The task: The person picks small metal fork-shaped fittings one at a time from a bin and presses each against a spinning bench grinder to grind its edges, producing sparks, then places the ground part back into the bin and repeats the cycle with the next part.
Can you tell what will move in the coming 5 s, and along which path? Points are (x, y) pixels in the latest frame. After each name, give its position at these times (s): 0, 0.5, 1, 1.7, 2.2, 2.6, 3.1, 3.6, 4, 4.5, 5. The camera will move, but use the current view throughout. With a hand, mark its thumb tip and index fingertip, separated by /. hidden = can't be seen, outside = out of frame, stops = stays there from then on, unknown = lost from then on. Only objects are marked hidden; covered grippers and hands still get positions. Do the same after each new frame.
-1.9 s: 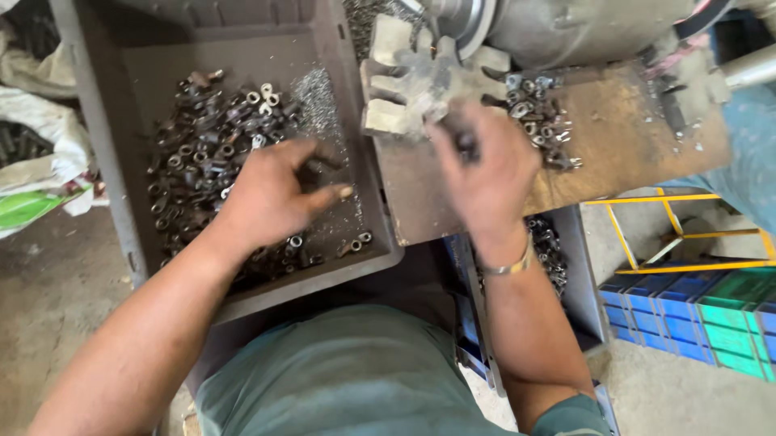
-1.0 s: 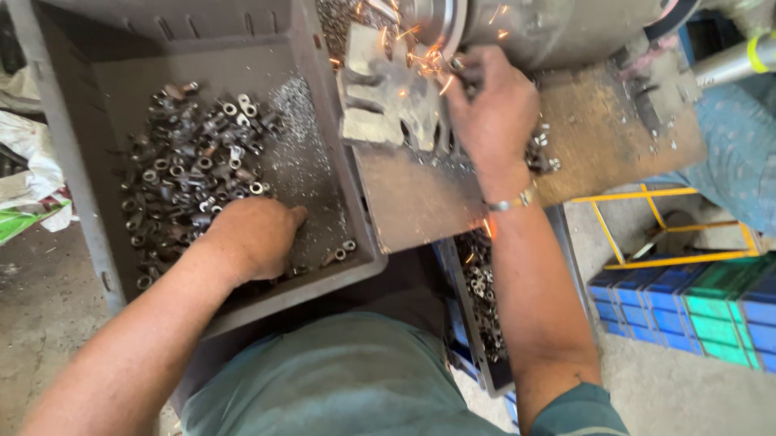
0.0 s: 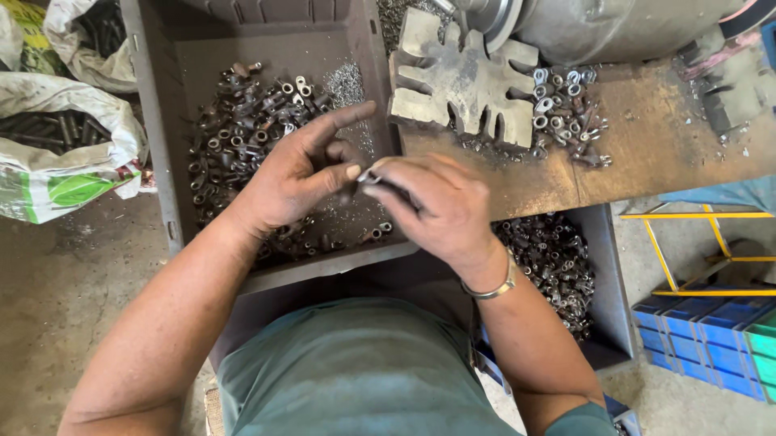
small metal fork fitting: (371, 179) (510, 58) (516, 53) (518, 89) (516, 68) (516, 55) (476, 103) hidden hidden hidden hidden
small metal fork fitting: hidden hidden hidden hidden (343, 144) (331, 145) (343, 139) (366, 164) (483, 110) (502, 63) (502, 54)
left hand: (355, 176)/(368, 113) (319, 185)/(304, 156) (306, 169)/(305, 162) (336, 181)/(334, 145) (319, 130)/(323, 115) (317, 119)/(328, 110) (346, 152)/(353, 130) (360, 148)/(380, 124) (347, 143)/(337, 119) (337, 172)/(323, 144) (310, 164)/(314, 157)
right hand: (367, 192)/(380, 169) (495, 75)/(529, 51) (504, 67)/(539, 49) (520, 105)/(545, 102) (505, 81)/(538, 64) (496, 62)/(532, 52) (481, 108)/(498, 109) (421, 171)/(454, 142) (465, 106)/(496, 86) (488, 74)/(518, 63) (484, 60)/(514, 50)

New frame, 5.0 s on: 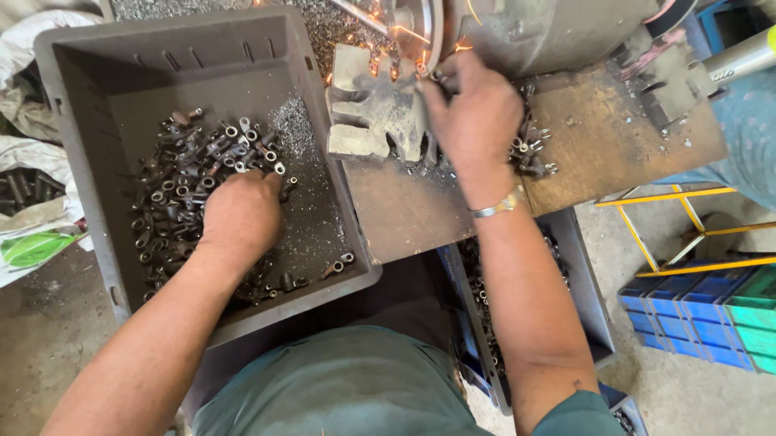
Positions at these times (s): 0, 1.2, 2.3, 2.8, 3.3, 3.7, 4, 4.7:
small metal fork fitting: hidden (311, 199) (439, 79) (434, 94) hidden hidden hidden hidden
small metal fork fitting: hidden hidden hidden hidden hidden (346, 164) (447, 90) (437, 68)
left hand: (266, 200)/(270, 193) (296, 189)/(299, 155) (204, 101)/(178, 91) unknown
right hand: (422, 83)/(449, 71) (374, 223)/(388, 204) (427, 88)/(456, 77) (422, 109)/(445, 91) (350, 202)/(351, 168) (372, 193)/(389, 177) (431, 98)/(461, 76) (431, 78)/(456, 68)

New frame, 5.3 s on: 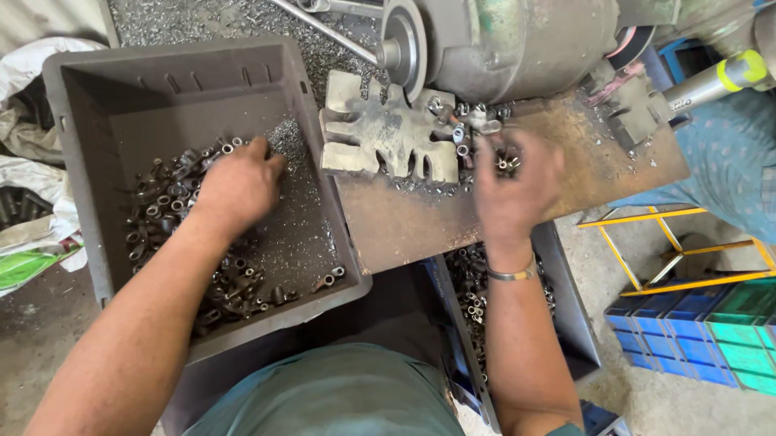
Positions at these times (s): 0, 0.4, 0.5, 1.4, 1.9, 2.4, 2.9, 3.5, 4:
small metal fork fitting: hidden (288, 192) (298, 201) (424, 105) (416, 102) (446, 135) hidden hidden hidden
handful of metal fork fittings: (483, 136) (483, 136) (483, 136) (483, 136) (483, 136) (483, 136) (463, 133) (482, 146) (535, 316)
left hand: (274, 171)/(279, 160) (280, 166)/(290, 176) (287, 172)/(301, 183) (302, 187)/(292, 160) (222, 125)/(198, 107) (217, 163)/(219, 143) (216, 171)/(212, 145) (220, 169)/(212, 148) (221, 185)/(216, 156)
right hand: (482, 139)/(503, 134) (333, 223)/(356, 187) (301, 226)/(316, 189) (420, 117)/(443, 107) (412, 115)/(433, 107) (452, 151)/(469, 146) (446, 133)/(455, 98) (471, 163)/(493, 122) (573, 229)/(594, 209)

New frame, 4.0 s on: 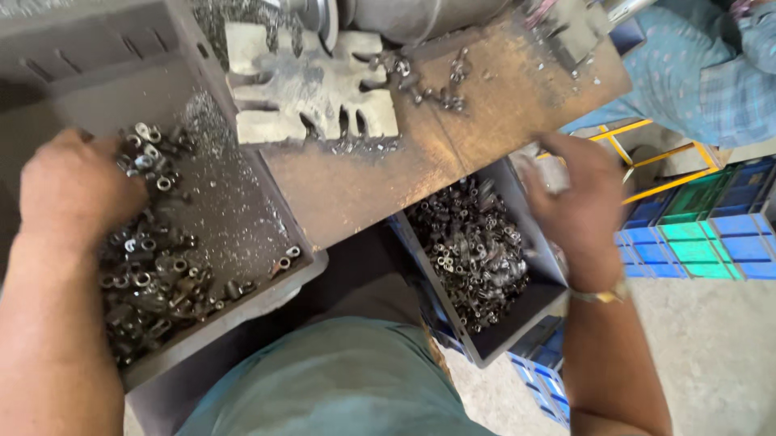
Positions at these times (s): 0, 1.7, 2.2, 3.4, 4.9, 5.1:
small bunch of metal fork fittings: (432, 82) (465, 233) hidden hidden hidden hidden
small metal fork fitting: hidden hidden (329, 318) (381, 33) (405, 119) hidden
small metal fork fitting: hidden hidden hidden hidden (286, 197) (352, 87)
right hand: (520, 161)/(537, 135) (448, 223)/(462, 211) (339, 309)/(345, 286) (367, 47)/(392, 34) (296, 206)/(308, 176) (339, 97)/(364, 62)

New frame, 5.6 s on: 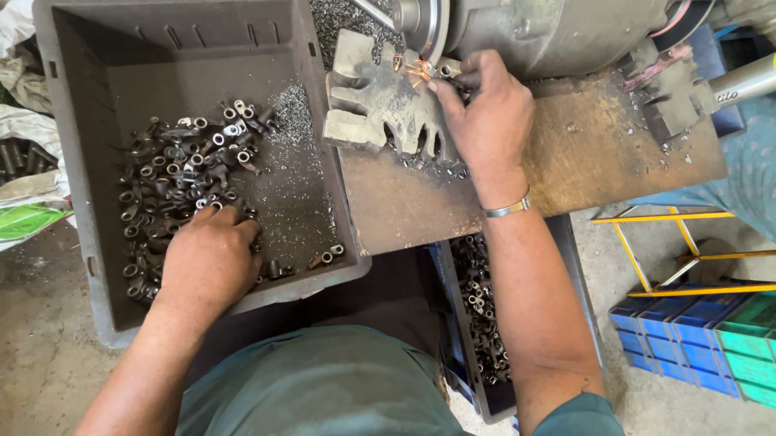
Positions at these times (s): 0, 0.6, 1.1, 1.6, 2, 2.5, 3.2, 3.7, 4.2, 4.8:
small metal fork fitting: (445, 70) (496, 117) hidden hidden hidden hidden hidden hidden hidden hidden
small metal fork fitting: hidden (243, 234) (421, 158) (442, 72) (446, 67) hidden hidden hidden hidden hidden
small metal fork fitting: hidden hidden hidden hidden hidden (294, 217) (445, 89) (446, 69) (440, 135) (441, 73)
small metal fork fitting: (326, 257) (326, 257) (326, 257) (326, 257) (326, 257) (326, 257) (335, 249) (331, 248) (320, 239) (317, 242)
left hand: (256, 258)/(249, 239) (264, 237)/(259, 212) (302, 242)/(305, 205) (265, 270)/(272, 263) (263, 269)/(276, 257) (295, 232)/(294, 205) (339, 261)/(329, 239) (333, 263)/(334, 244) (318, 258)/(326, 235) (319, 252)/(317, 227)
right hand: (435, 82)/(469, 69) (474, 124)/(503, 115) (413, 163)/(433, 154) (434, 81)/(460, 68) (429, 75)/(460, 65) (434, 173)/(455, 164) (432, 93)/(460, 75) (436, 78)/(469, 67) (429, 127)/(446, 130) (429, 87)/(459, 76)

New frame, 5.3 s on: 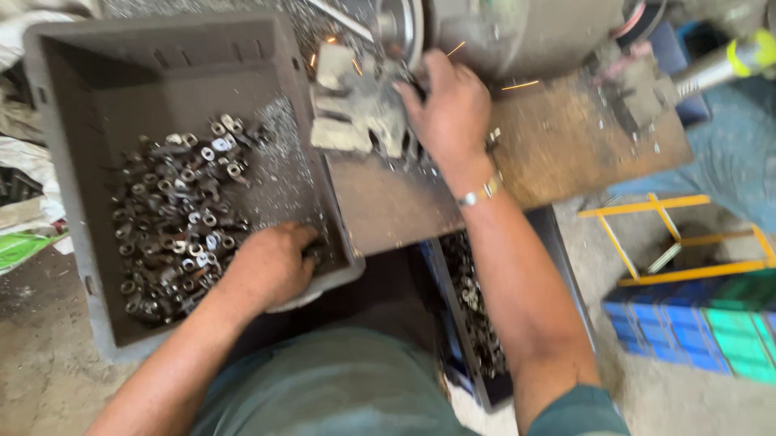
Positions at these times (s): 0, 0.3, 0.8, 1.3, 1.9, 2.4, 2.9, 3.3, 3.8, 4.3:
small metal fork fitting: (410, 75) (420, 116) hidden hidden hidden hidden hidden hidden hidden hidden
small metal fork fitting: (313, 251) (305, 236) (371, 233) (355, 234) (418, 82) (417, 77) hidden hidden hidden hidden
small metal fork fitting: hidden hidden hidden hidden hidden hidden (311, 237) (400, 153) (422, 80) (409, 87)
left hand: (313, 260)/(312, 239) (307, 248)/(307, 225) (361, 236)/(360, 229) (333, 236)/(336, 220) (236, 246)/(212, 240) (232, 245)/(219, 238) (300, 228)/(280, 227) (300, 230)/(280, 199) (224, 238)/(199, 228) (202, 239)/(189, 230)
right hand: (399, 87)/(426, 74) (429, 128)/(446, 119) (369, 245)/(387, 221) (364, 236)/(376, 208) (409, 94)/(431, 81) (405, 86)/(434, 74) (398, 202)/(418, 184) (394, 172)/(418, 146) (414, 92)/(435, 78) (397, 97)/(423, 86)

